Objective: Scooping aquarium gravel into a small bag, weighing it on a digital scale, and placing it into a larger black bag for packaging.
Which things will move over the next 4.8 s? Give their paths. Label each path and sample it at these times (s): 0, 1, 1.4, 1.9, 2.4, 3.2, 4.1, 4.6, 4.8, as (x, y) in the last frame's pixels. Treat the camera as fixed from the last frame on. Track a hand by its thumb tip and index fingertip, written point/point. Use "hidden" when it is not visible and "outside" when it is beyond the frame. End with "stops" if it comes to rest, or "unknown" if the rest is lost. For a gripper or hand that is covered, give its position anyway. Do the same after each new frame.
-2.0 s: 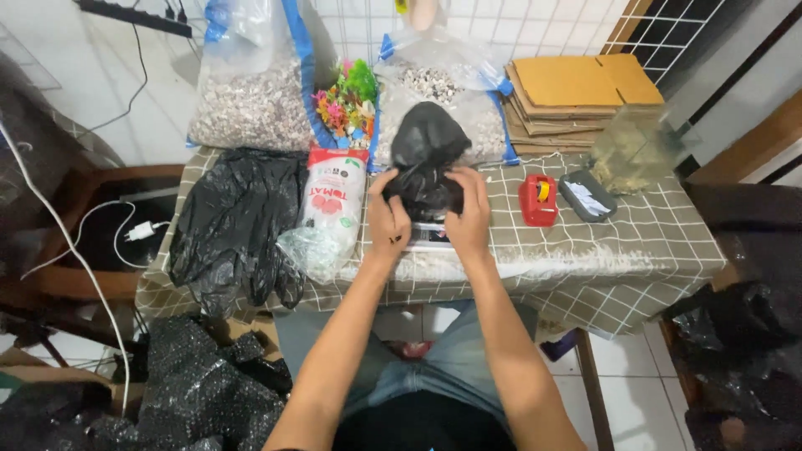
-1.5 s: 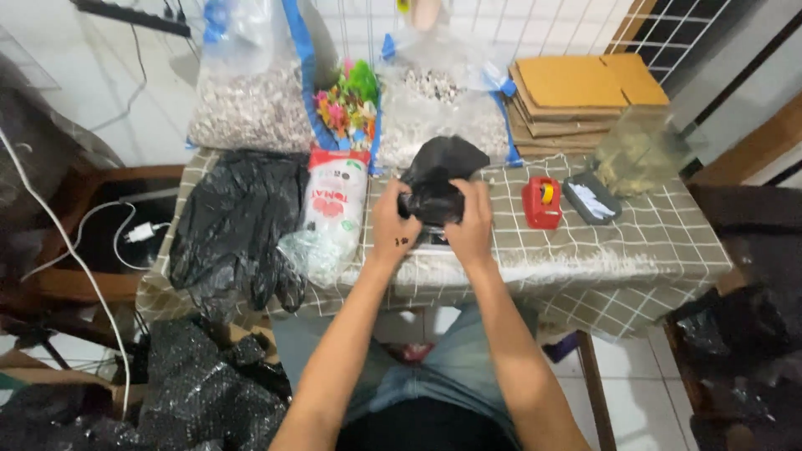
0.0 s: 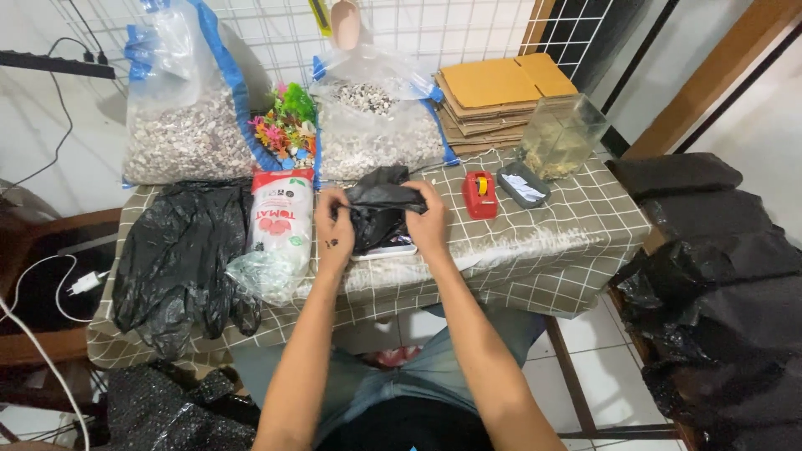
black plastic carrier bag: (380, 208) (379, 211) (375, 209) (386, 205) (388, 199) (352, 187) (329, 171) (342, 175) (346, 175)
small clear bag of gravel: hidden hidden hidden hidden hidden hidden (389, 194) (410, 197) (405, 193)
left hand: (338, 204)/(343, 203) (341, 202)/(339, 183) (359, 193)/(332, 175) (337, 204)/(352, 189) (364, 202)/(358, 170) (307, 203)/(306, 182) (321, 194)/(292, 167) (329, 200)/(321, 178) (333, 208)/(341, 191)
right hand: (410, 201)/(400, 189) (409, 197)/(413, 172) (396, 197)/(398, 173) (426, 190)/(425, 194) (406, 195)/(420, 161) (385, 185)/(391, 170) (376, 197)/(398, 184) (409, 186)/(416, 190) (397, 192)/(415, 185)

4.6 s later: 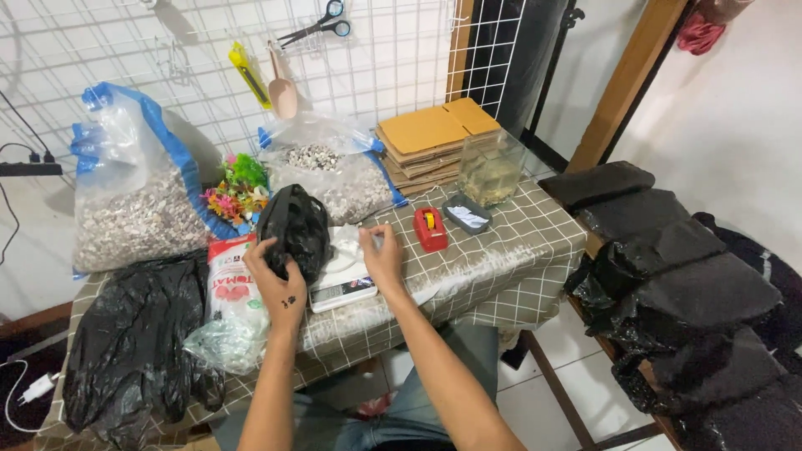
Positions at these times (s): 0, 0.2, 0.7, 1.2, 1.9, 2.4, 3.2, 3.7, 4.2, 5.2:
black plastic carrier bag: (294, 232) (298, 231) (311, 241) (338, 258) (372, 282) (357, 283) (351, 243) (361, 234) (367, 237) (351, 251)
small clear bag of gravel: (365, 242) (359, 239) (363, 242) (369, 213) (354, 237) (340, 263) hidden hidden hidden hidden
left hand: (285, 257)/(274, 238) (290, 264)/(295, 246) (286, 248)/(287, 245) (311, 248)/(307, 241) (348, 230)/(345, 223) (315, 249)/(326, 248) (329, 267)/(325, 246) (330, 262)/(330, 252) (297, 259)/(301, 243) (310, 248)/(307, 254)
right hand: (361, 232)/(370, 234) (351, 239)/(368, 230) (352, 252)/(369, 246) (363, 209)/(380, 193) (352, 251)/(351, 225) (337, 270)/(331, 255) (382, 216)/(389, 171) (362, 268)/(367, 263) (382, 248)/(377, 240) (392, 244)/(382, 228)

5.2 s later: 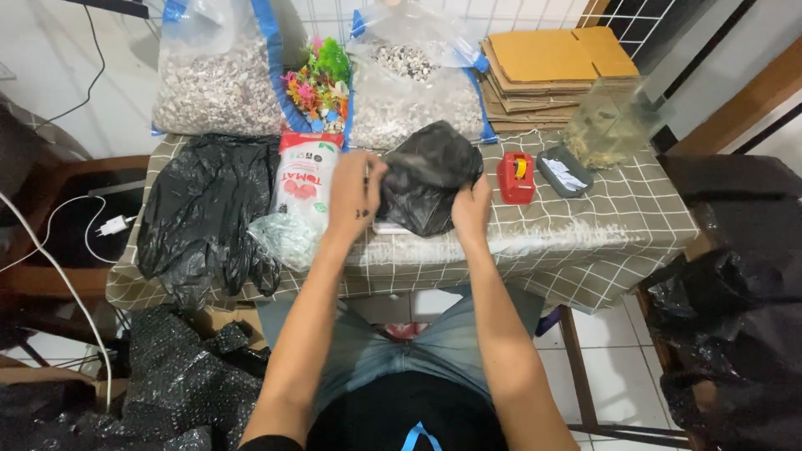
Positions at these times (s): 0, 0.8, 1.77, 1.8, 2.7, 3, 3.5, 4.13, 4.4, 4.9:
black plastic carrier bag: (426, 179) (408, 156) (397, 175) (398, 175) (405, 194) (401, 191) (435, 170) (413, 177) (412, 169) (394, 187)
small clear bag of gravel: hidden hidden hidden hidden hidden hidden hidden hidden (447, 151) (477, 163)
left hand: (386, 164)/(381, 170) (388, 182)/(384, 179) (375, 196)/(374, 171) (376, 198)/(377, 174) (373, 180)/(383, 179) (370, 181)/(378, 175) (425, 205)/(408, 179) (367, 177)/(366, 179) (364, 172)/(363, 181) (335, 162)/(351, 174)
right hand: (470, 183)/(464, 162) (456, 166)/(465, 135) (425, 189)/(399, 180) (425, 191)/(399, 179) (390, 205)/(400, 168) (391, 208)/(407, 190) (421, 186)/(427, 165) (429, 163)/(429, 159) (432, 169)/(434, 154) (475, 156)/(486, 138)

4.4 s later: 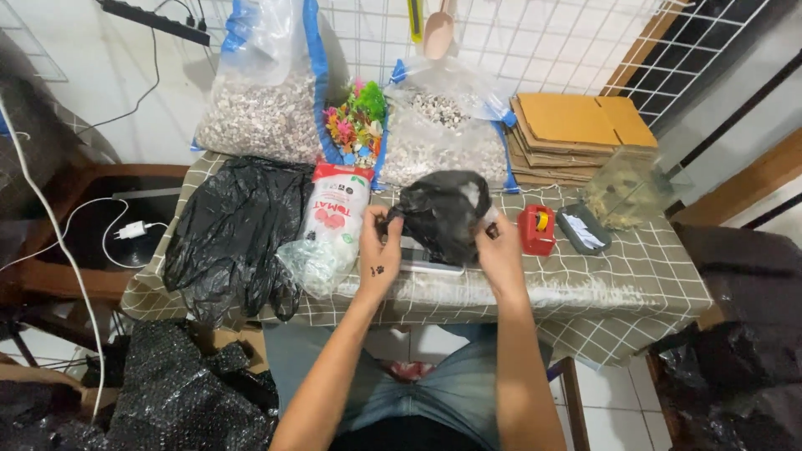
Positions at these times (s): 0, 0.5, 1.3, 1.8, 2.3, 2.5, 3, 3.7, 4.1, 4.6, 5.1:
black plastic carrier bag: (441, 215) (421, 230) (438, 237) (435, 238) (421, 220) (394, 196) (443, 202) (428, 203) (434, 221) (427, 233) (411, 268)
small clear bag of gravel: (476, 203) (504, 217) (457, 218) hidden hidden hidden hidden hidden hidden hidden hidden
left hand: (394, 213)/(392, 221) (369, 201)/(381, 213) (412, 210)/(391, 200) (415, 203)/(406, 213) (382, 203)/(399, 199) (358, 205)/(374, 195) (418, 221)/(391, 204) (418, 233)/(408, 220) (433, 227)/(407, 206) (365, 192)/(346, 162) (396, 182)/(391, 202)
right hand: (461, 218)/(463, 204) (504, 211)/(514, 195) (452, 243)/(457, 231) (429, 238)/(424, 238) (443, 221)/(442, 212) (526, 197)/(540, 176) (440, 229)/(453, 208) (446, 243)/(452, 211) (444, 257)/(438, 239) (460, 231)/(464, 215) (451, 273)/(445, 248)

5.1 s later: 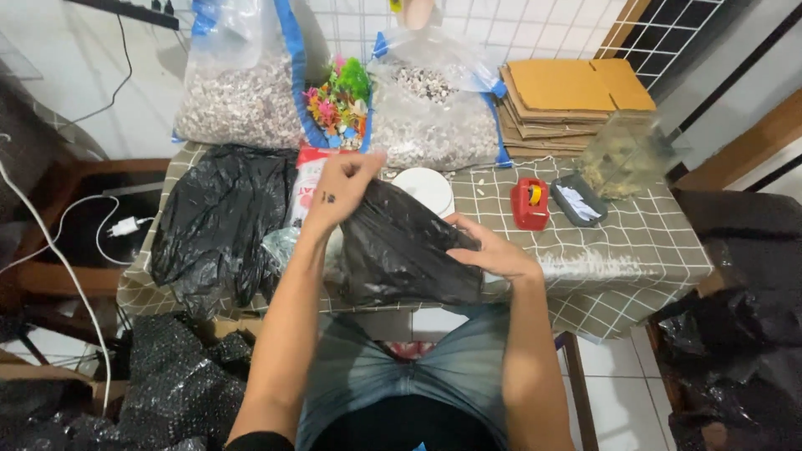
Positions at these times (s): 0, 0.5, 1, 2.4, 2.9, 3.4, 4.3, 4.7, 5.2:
black plastic carrier bag: (403, 248) (434, 146) (412, 165) (418, 192) (439, 195) (447, 146) (384, 138) (394, 150) (426, 149)
left hand: (383, 160)/(380, 181) (404, 210)/(392, 189) (394, 204)/(403, 199) (378, 193)/(379, 187) (396, 207)/(388, 182) (407, 168)/(386, 143) (394, 180)/(386, 172) (383, 186)/(377, 156) (418, 204)/(409, 182)
right hand: (445, 251)/(438, 225) (480, 162)/(501, 154) (474, 185)/(464, 167) (469, 206)/(483, 172) (500, 178)/(533, 142) (429, 180)/(432, 180) (410, 195)/(430, 160) (416, 194)/(408, 177) (425, 203)/(430, 178)

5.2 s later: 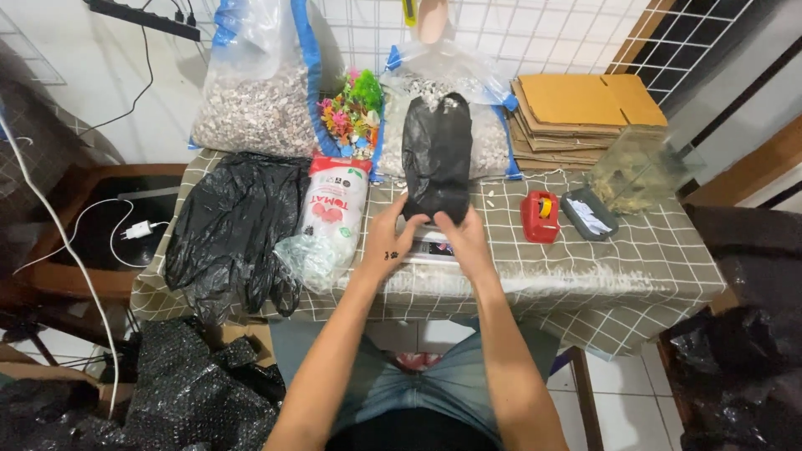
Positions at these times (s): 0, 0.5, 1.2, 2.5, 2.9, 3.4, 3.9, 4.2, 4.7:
black plastic carrier bag: (436, 160) (447, 174) (428, 177) (425, 188) (428, 216) (449, 216) (433, 230) (431, 224) (425, 226)
left hand: (427, 215)/(418, 193) (436, 218)/(420, 190) (418, 209)/(413, 230) (340, 150)/(332, 141) (402, 213)/(438, 182) (433, 216)/(449, 223) (453, 231)/(411, 170) (431, 217)/(423, 179) (420, 210)/(410, 176)
right hand: (434, 214)/(439, 190) (441, 209)/(457, 185) (434, 212)/(473, 174) (438, 209)/(435, 200) (433, 217)/(433, 202) (462, 182)/(461, 162) (442, 187)/(440, 190) (440, 206)/(444, 184) (438, 211)/(452, 183)

